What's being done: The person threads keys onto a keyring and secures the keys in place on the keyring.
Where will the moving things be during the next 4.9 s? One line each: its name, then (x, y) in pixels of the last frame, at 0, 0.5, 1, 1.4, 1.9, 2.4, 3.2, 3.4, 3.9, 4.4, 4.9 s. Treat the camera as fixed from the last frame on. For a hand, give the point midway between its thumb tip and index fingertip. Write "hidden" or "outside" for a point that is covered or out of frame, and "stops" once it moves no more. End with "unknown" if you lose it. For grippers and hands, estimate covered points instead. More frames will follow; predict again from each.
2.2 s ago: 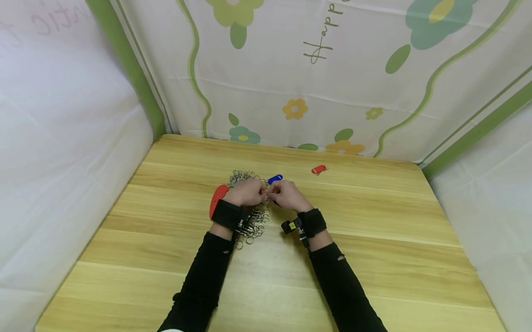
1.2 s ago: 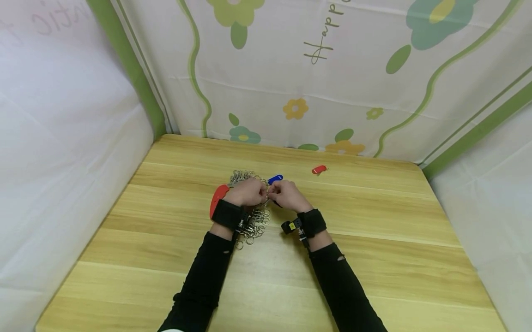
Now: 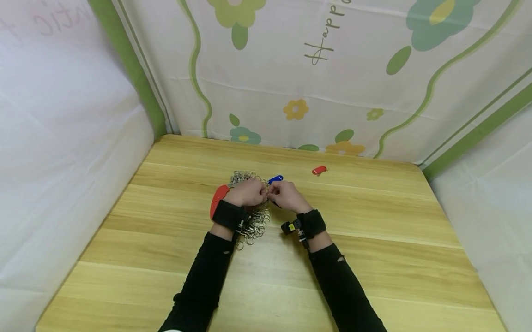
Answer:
key with black tag: (275, 203) (275, 203) (275, 203) (275, 203) (276, 204) (276, 203) (278, 206) (279, 208) stops
left hand: (261, 197) (262, 197) (262, 198) (262, 199) (262, 199) (262, 200) (263, 199) (264, 199) (260, 194) (255, 202) (252, 207)
right hand: (267, 197) (268, 197) (267, 197) (268, 197) (268, 197) (268, 197) (270, 197) (272, 201) (274, 207) (276, 209) (283, 204)

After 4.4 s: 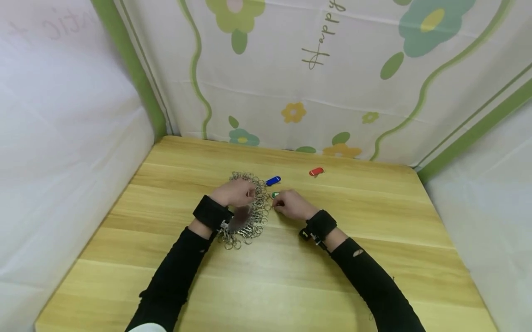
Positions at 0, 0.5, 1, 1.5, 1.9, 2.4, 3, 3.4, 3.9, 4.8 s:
key with red tag: (317, 172) (317, 172) (317, 172) (316, 173) (317, 175) (316, 176) (317, 181) (305, 186) (290, 202) (284, 215)
left hand: (253, 201) (250, 207) (254, 213) (259, 222) (258, 222) (263, 224) (260, 216) (260, 214) (262, 213) (262, 209)
right hand: (274, 209) (280, 204) (312, 177) (317, 174) (321, 176) (324, 179) (320, 178) (309, 180) (291, 199) (275, 210)

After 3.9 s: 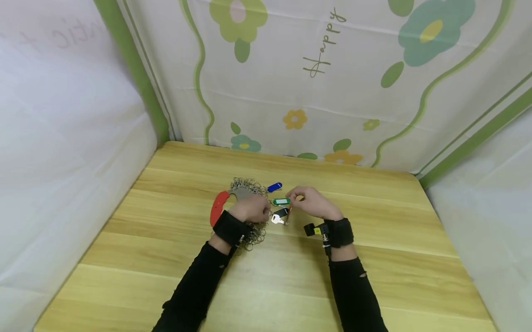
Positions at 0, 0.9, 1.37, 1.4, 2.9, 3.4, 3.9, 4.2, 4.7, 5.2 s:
key with red tag: (290, 208) (285, 221) (280, 224) (280, 224) (275, 224) stops
right hand: (291, 204) (276, 215) (273, 216) (272, 216) (265, 216) stops

